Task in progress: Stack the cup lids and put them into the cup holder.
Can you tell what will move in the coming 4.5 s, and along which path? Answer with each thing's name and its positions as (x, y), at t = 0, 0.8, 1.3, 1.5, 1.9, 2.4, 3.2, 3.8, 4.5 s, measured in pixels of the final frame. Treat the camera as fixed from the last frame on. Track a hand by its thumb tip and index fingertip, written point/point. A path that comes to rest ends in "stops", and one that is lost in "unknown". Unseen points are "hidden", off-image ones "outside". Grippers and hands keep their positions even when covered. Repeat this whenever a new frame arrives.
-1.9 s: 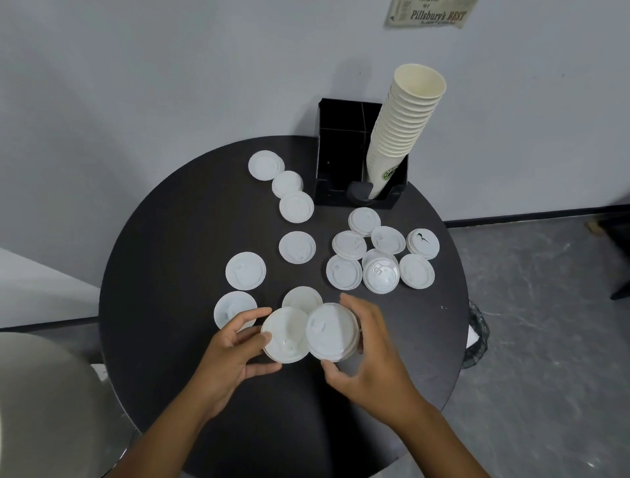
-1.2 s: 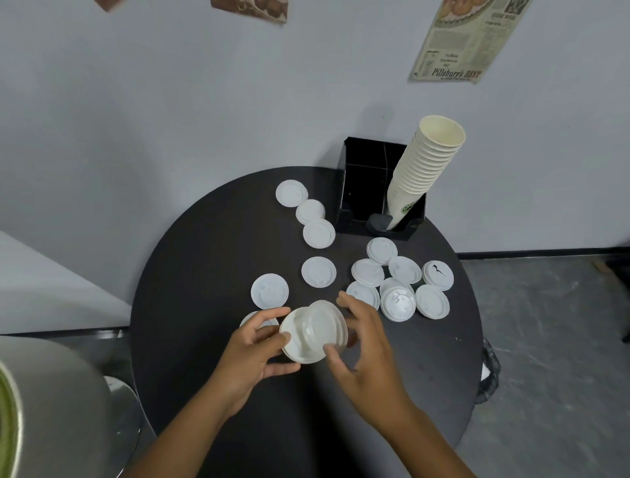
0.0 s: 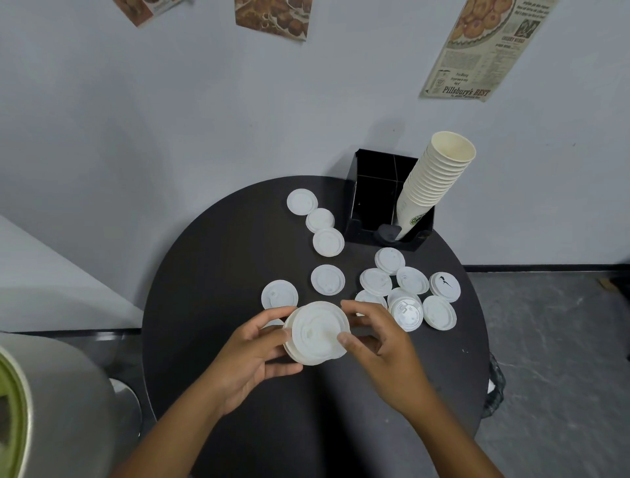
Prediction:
stack of white cup lids: (309, 339) (311, 339) (310, 343) (317, 350) (307, 380) (247, 359) (229, 332) (257, 344) (255, 366)
white cup lid: (320, 331) (313, 335) (310, 342) (317, 349) (306, 379) (247, 358) hidden hidden hidden
white cup lid: (338, 335) (338, 335) (338, 335) (338, 335) (338, 335) (329, 336) (257, 327) (266, 335) (257, 362)
left hand: (294, 332)/(300, 310) (293, 326)/(302, 311) (293, 331)/(300, 312) (299, 339)/(306, 320) (286, 378)/(294, 357) (227, 356)/(238, 337) (215, 324)/(227, 309) (246, 334)/(263, 315) (250, 365)/(256, 337)
right hand: (341, 335)/(342, 307) (340, 325)/(333, 326) (338, 331)/(328, 324) (343, 337)/(333, 330) (351, 359)/(350, 346) (312, 353)/(342, 314) (233, 352)/(264, 296) (234, 359)/(267, 297) (236, 402)/(264, 310)

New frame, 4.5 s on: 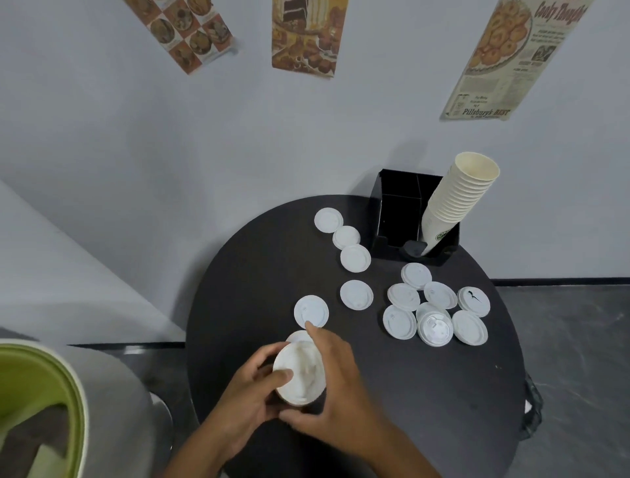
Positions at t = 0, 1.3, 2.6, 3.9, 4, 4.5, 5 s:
stack of white cup lids: (298, 376) (247, 325) (272, 321) (274, 280) (281, 287) (309, 298) (310, 286)
white cup lid: (299, 373) (247, 325) hidden hidden hidden hidden hidden
white cup lid: (299, 337) (295, 347) (272, 323) hidden hidden hidden hidden
white cup lid: (311, 311) (311, 311) (311, 311) (280, 288) (286, 295) (309, 300) (310, 289)
left hand: (292, 376)/(296, 349) (236, 320)/(246, 310) (263, 326)/(271, 308) (273, 278)/(286, 274) (280, 290)/(292, 281) (307, 299)/(309, 287) (297, 276)/(305, 277)
right hand: (283, 409)/(307, 323) (273, 354)/(306, 325) (292, 318)/(326, 293) (249, 288)/(295, 259) (252, 295)/(302, 266) (348, 305)/(380, 284) (342, 295)/(367, 275)

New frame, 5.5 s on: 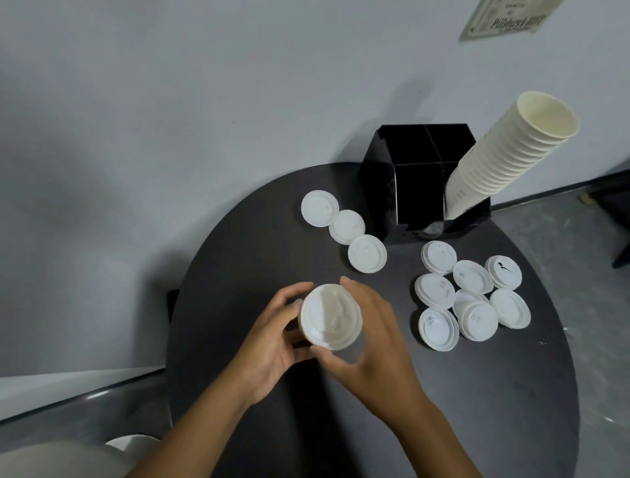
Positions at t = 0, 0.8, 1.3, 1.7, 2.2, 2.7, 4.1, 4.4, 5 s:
stack of white cup lids: (323, 321) (375, 355) (470, 387) (432, 368) (400, 356) (380, 344) (372, 438) (481, 415) (511, 387)
white cup lid: (331, 316) (381, 353) (468, 383) (430, 366) (398, 355) (379, 342) hidden hidden hidden
white cup lid: (438, 328) (438, 328) (438, 328) (438, 328) (434, 325) (446, 327) (377, 410) (474, 396) (504, 382)
left hand: (306, 303)/(316, 288) (365, 351)/(379, 311) (459, 391)/(455, 356) (417, 381)/(420, 349) (383, 366)/(386, 338) (364, 351)/(370, 322) (359, 454)/(362, 349) (498, 468)/(454, 352) (512, 405)/(485, 342)
right hand: (315, 352)/(340, 283) (354, 389)/(397, 319) (457, 427)/(481, 347) (467, 364)/(484, 331) (430, 351)/(434, 348) (460, 362)/(456, 362) (369, 477)/(378, 464) (472, 450)/(522, 392) (522, 432)/(548, 354)

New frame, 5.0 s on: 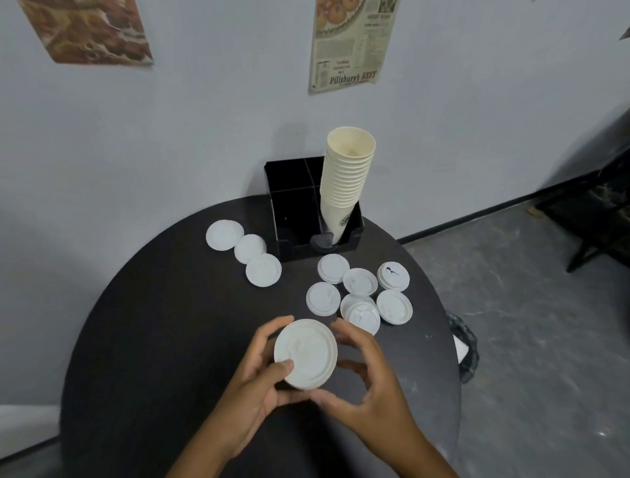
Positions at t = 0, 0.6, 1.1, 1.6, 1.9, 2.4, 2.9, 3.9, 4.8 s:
stack of white cup lids: (305, 355) (333, 401) (344, 351) (358, 327) (357, 325) (350, 386) outside (298, 440) (325, 340)
white cup lid: (305, 353) (334, 401) (347, 348) (361, 323) (360, 321) hidden hidden hidden hidden
white cup lid: (394, 306) (394, 306) (394, 306) (396, 306) (397, 307) (372, 353) outside (299, 423) (321, 343)
left hand: (296, 367)/(295, 322) (328, 422)/(321, 357) (345, 369)/(329, 327) (362, 342)/(341, 308) (358, 336)/(338, 306) (350, 387)/(334, 343) outside/(228, 454) (291, 476)/(273, 374) (343, 362)/(304, 319)
right hand: (312, 392)/(336, 324) (343, 434)/(360, 366) (397, 328)/(405, 294) (390, 324)/(396, 287) (391, 324)/(397, 290) (376, 408)/(368, 306) outside/(255, 463) outside/(306, 375) (351, 348)/(359, 304)

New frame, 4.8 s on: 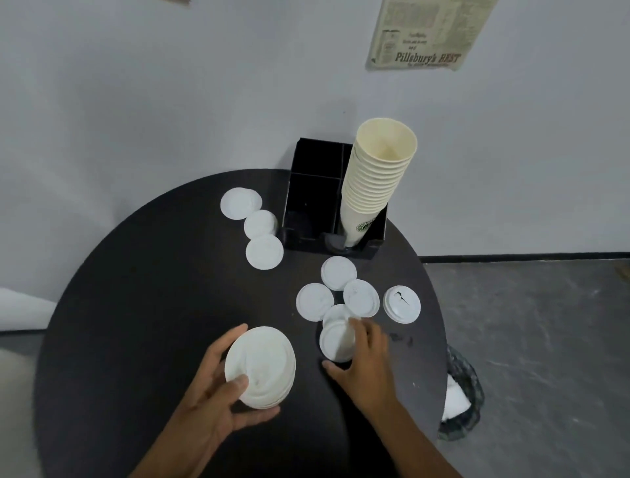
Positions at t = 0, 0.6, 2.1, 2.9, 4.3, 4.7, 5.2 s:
stack of white cup lids: (260, 368) (246, 378) outside outside (223, 448) (269, 387) (252, 373)
white cup lid: (260, 366) (246, 374) hidden hidden hidden hidden hidden
white cup lid: (338, 341) (334, 343) outside outside (230, 435) (269, 384) (252, 372)
left hand: (255, 409)/(257, 330) (241, 400)/(237, 334) outside outside outside/(222, 376) (258, 430)/(260, 348) (244, 404)/(241, 341)
right hand: (321, 366)/(348, 322) (309, 370)/(349, 325) outside outside (251, 452)/(253, 399) (335, 358)/(348, 333) (320, 343)/(356, 315)

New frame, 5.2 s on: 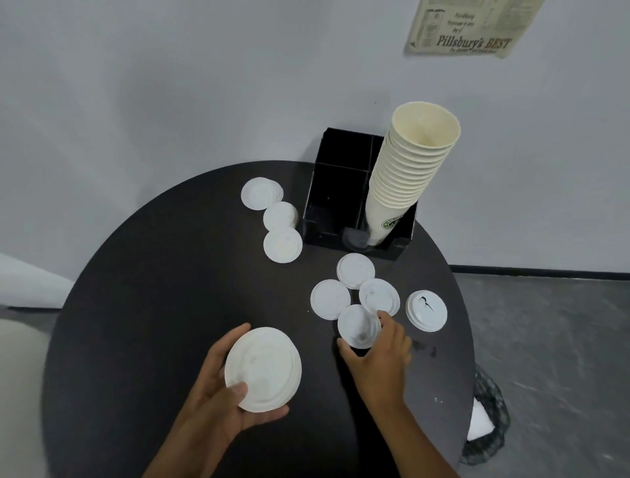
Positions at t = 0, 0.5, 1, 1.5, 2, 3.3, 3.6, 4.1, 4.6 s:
stack of white cup lids: (263, 370) (221, 379) (32, 460) outside (181, 389) (236, 363) (124, 422) outside (81, 447)
white cup lid: (263, 368) (221, 377) hidden hidden hidden hidden hidden hidden hidden
white cup lid: (358, 326) (325, 351) outside outside (183, 386) hidden hidden hidden hidden
white cup lid: (379, 297) (379, 297) (379, 297) (379, 297) (379, 297) (235, 354) (145, 408) outside (94, 437)
left hand: (252, 402)/(253, 334) (201, 402)/(219, 340) outside/(53, 384) outside/(23, 401) (147, 447)/(198, 343) (201, 355)/(224, 315) (109, 434)/(142, 361) outside/(45, 424) outside/(114, 396)
right hand: (335, 344)/(376, 318) (303, 381)/(346, 329) outside/(14, 408) outside (314, 353)/(335, 321) (210, 405)/(230, 301) (88, 477)/(132, 360) outside (203, 378)/(223, 351)

